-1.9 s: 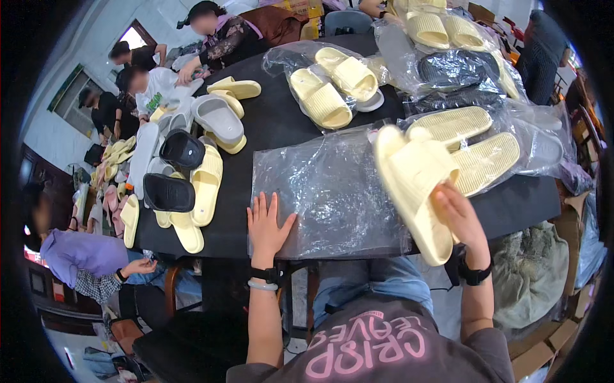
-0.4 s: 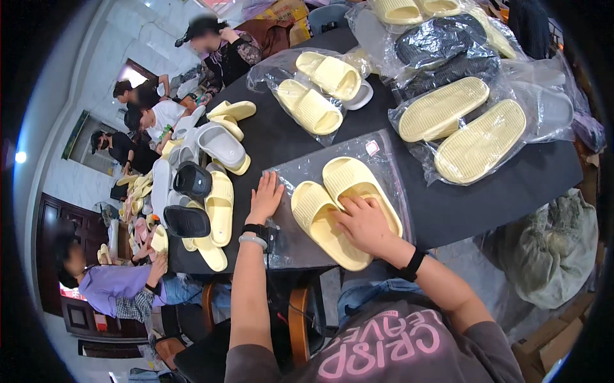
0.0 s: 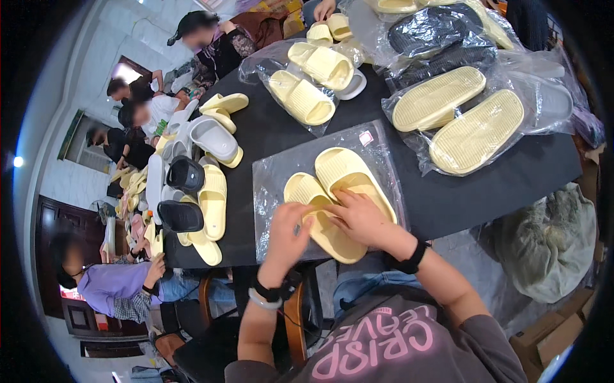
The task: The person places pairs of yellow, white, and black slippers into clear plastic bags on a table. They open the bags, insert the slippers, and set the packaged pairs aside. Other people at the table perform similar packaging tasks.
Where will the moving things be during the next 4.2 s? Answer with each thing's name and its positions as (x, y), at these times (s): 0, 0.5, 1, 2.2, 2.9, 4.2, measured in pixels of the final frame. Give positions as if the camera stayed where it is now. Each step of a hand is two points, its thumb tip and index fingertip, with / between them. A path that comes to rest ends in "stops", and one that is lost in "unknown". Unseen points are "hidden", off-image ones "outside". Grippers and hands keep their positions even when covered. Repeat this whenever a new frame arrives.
pair of yellow slippers: (338, 201) (334, 203) (191, 194) (154, 188) stops
pair of yellow slippers: (459, 117) (459, 117) (459, 117) (459, 117) (454, 114) (309, 201)
clear plastic bag: (456, 120) (456, 120) (456, 120) (456, 120) (454, 116) (314, 198)
left hand: (311, 221)/(309, 207) (345, 213)/(332, 199) (184, 200)/(182, 193) (287, 229)/(274, 211) (308, 230)/(297, 209) (331, 231)/(323, 213)
right hand: (333, 221)/(329, 209) (389, 200)/(387, 174) (386, 213)/(381, 192) (391, 214)/(382, 193) (508, 131)/(492, 110) (342, 158)/(337, 143)

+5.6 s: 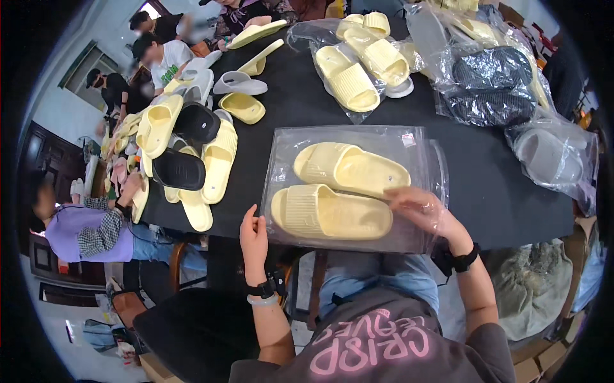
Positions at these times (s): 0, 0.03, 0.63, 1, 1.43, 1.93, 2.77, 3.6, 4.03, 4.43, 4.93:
pair of yellow slippers: (339, 191) (338, 191) (346, 187) (393, 182) (397, 182) (397, 180) (399, 180) (376, 193) (364, 182) (363, 183) (374, 183)
left hand: (262, 218)/(254, 206) (262, 217)/(255, 206) (263, 217)/(259, 207) (261, 221)/(257, 210) (256, 227)/(245, 201) (274, 134)/(272, 135) (301, 160)/(293, 142) (309, 162)/(293, 139) (299, 153)/(289, 136) (277, 163)/(267, 143) (369, 201)/(366, 179)
right hand: (402, 210)/(392, 201) (396, 212)/(386, 202) (356, 197)/(343, 186) (404, 196)/(392, 182) (405, 196)/(393, 182) (400, 195)/(386, 182) (403, 196)/(390, 182) (430, 224)/(427, 196) (365, 194)/(359, 168) (356, 195)/(352, 172) (404, 211)/(407, 190)

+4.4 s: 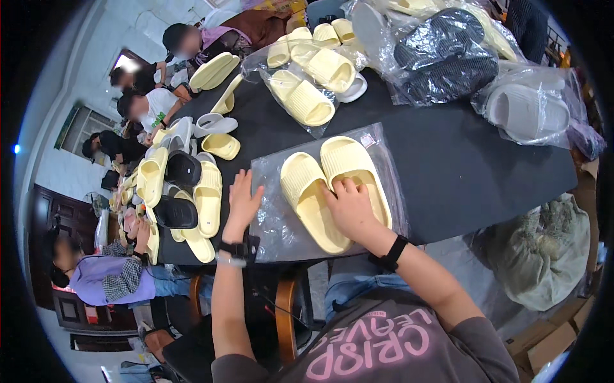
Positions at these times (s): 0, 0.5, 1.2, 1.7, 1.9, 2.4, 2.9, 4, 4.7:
pair of yellow slippers: (334, 191) (337, 191) (233, 201) (217, 201) (213, 202) (193, 207) (192, 210) (204, 213) (204, 213)
left hand: (260, 189)/(248, 172) (344, 207)/(338, 187) (240, 213)/(231, 205) (231, 212)/(220, 198) (224, 211)/(214, 198) (199, 221)/(197, 212) (200, 226)/(197, 214) (304, 214)/(283, 198) (304, 215)/(282, 199)
right hand: (334, 204)/(325, 183) (377, 210)/(376, 189) (380, 217)/(379, 192) (380, 219)/(377, 194) (381, 220)/(379, 195) (383, 220)/(381, 195) (380, 220)/(378, 195) (358, 134)/(351, 114) (345, 78)/(330, 60)

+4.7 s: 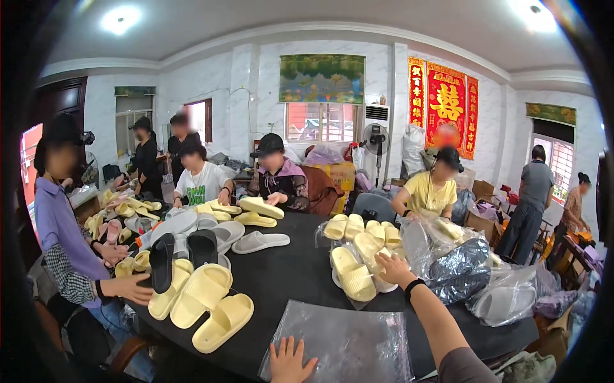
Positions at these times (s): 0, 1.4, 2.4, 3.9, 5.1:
pair of yellow slippers: (363, 266) (362, 311) (334, 336) (330, 346) (376, 348)
clear plastic bag: (360, 264) (379, 309) (345, 348) (341, 354) (347, 350)
left hand: (315, 360)/(301, 341) (310, 363)/(294, 344) (279, 352)/(272, 341) (294, 347)/(288, 335) (298, 356)/(281, 336)
right hand: (382, 273)/(377, 256) (399, 323)/(392, 307) (405, 358)/(415, 339) (332, 363)/(327, 354) (394, 375)/(394, 370)

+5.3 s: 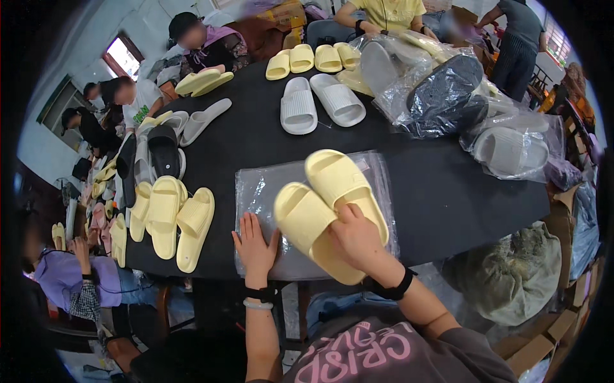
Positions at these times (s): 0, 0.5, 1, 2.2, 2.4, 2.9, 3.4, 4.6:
pair of yellow slippers: (331, 213) (338, 217) (335, 216) (293, 221) (209, 199) (158, 189) stops
left hand: (276, 232)/(251, 215) (257, 213)/(242, 188) unknown
right hand: (332, 236)/(333, 227) (338, 231)/(333, 219) (335, 229)/(329, 219) (370, 235)/(372, 214) (363, 241)/(363, 223) (364, 241)/(364, 223) (365, 241)/(365, 223) (462, 190)/(481, 169)

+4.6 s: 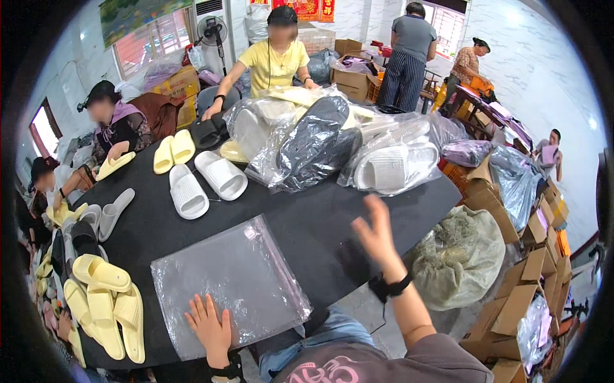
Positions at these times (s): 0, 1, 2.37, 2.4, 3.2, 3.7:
pair of light gray slippers: (395, 166) (299, 294) (222, 290) (221, 289) (221, 293) (225, 297)
clear plastic bag: (393, 158) (299, 275) (230, 290) (230, 289) (231, 284) (234, 285)
left hand: (224, 313)/(205, 296) (229, 310)/(210, 294) (226, 326)/(216, 311) (226, 329)/(215, 313) (198, 300)/(175, 290) (203, 304)/(181, 294)
right hand: (356, 223)/(369, 197) (327, 185)/(325, 180) (287, 264)/(286, 255) (290, 263)/(289, 256) (273, 260)/(261, 247) (279, 262)/(260, 251)

